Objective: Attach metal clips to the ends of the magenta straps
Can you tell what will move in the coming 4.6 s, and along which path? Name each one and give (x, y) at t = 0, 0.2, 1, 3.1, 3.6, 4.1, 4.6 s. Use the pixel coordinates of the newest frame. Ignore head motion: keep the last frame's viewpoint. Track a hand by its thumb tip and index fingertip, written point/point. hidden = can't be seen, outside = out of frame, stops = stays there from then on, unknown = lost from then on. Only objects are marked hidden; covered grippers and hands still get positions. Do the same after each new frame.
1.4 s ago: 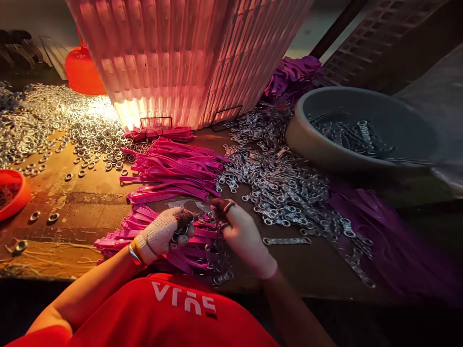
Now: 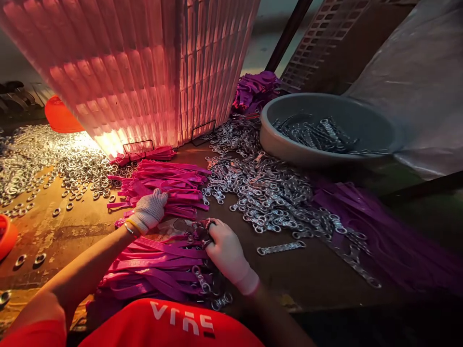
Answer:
magenta strap: (165, 207) (166, 212) (165, 212) (171, 277) (176, 275) (171, 275) (167, 260)
metal clip: (199, 229) (189, 228) hidden (182, 255) (182, 245) (176, 262) (172, 241)
left hand: (160, 202)/(167, 195) (153, 216)/(162, 205) (164, 201)/(170, 199) (173, 251)/(169, 272) (180, 259)/(179, 268) (180, 272)/(170, 280) (177, 251)/(171, 258)
right hand: (210, 240)/(197, 231) (196, 237)/(185, 229) (195, 230)/(187, 223) (192, 262)/(183, 261) (195, 256)/(186, 246) (189, 267)/(189, 269) (185, 248)/(188, 248)

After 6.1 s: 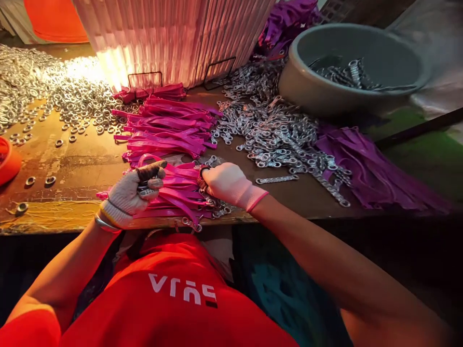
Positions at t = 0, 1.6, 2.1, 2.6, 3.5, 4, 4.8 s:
magenta strap: hidden hidden hidden hidden (167, 164) (179, 157) (157, 153)
left hand: (157, 174)/(161, 168) (184, 156)/(182, 153) (186, 158)/(187, 159) (178, 148)/(174, 150) (186, 143)/(180, 152) unknown
right hand: (205, 181)/(206, 177) (215, 154)/(207, 153) (206, 155)/(194, 149) (181, 146)/(175, 146) (194, 161)/(189, 160) (213, 148)/(206, 151) (188, 142)/(175, 147)

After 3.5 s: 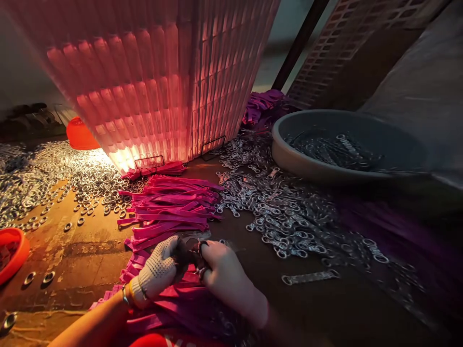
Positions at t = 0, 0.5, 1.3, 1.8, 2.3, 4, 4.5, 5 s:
translucent ribbed plastic tray: (227, 69) (227, 69) (227, 69) (227, 69) (227, 69) (227, 69) (227, 69) (310, 182)
magenta strap: (174, 265) (187, 248) (161, 262) (171, 269) (179, 302) (159, 264) stops
right hand: (203, 266)/(198, 265) (224, 246)/(216, 246) (193, 255)/(180, 258) (176, 322)/(176, 330) (202, 286)/(194, 283) (258, 278)/(242, 268) unknown

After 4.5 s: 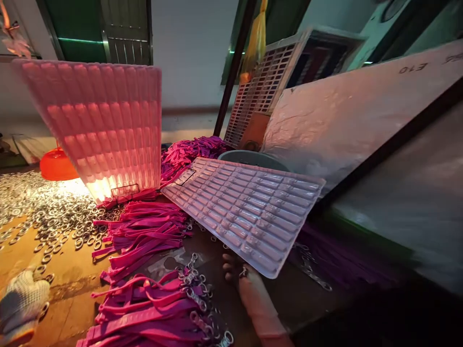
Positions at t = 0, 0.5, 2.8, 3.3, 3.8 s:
translucent ribbed plastic tray: (242, 205) (240, 197) (198, 121) (193, 111) (196, 110)

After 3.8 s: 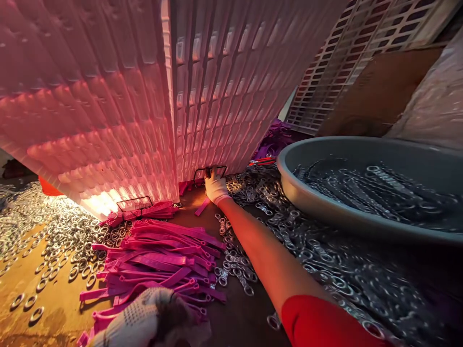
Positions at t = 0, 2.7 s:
translucent ribbed plastic tray: (231, 77) (223, 91)
left hand: (180, 304)/(181, 305) (212, 72)/(196, 40)
right hand: (209, 181)/(207, 171) (440, 271)/(417, 255)

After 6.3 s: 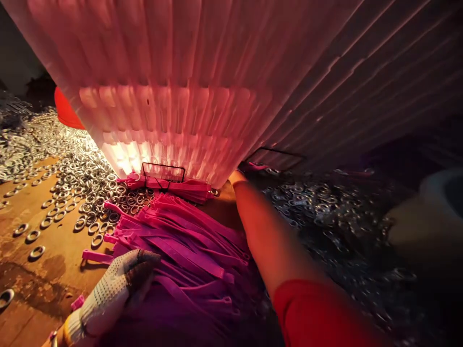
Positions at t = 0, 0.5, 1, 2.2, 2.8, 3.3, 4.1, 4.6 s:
metal clip: hidden hidden hidden (349, 319) outside hidden outside outside

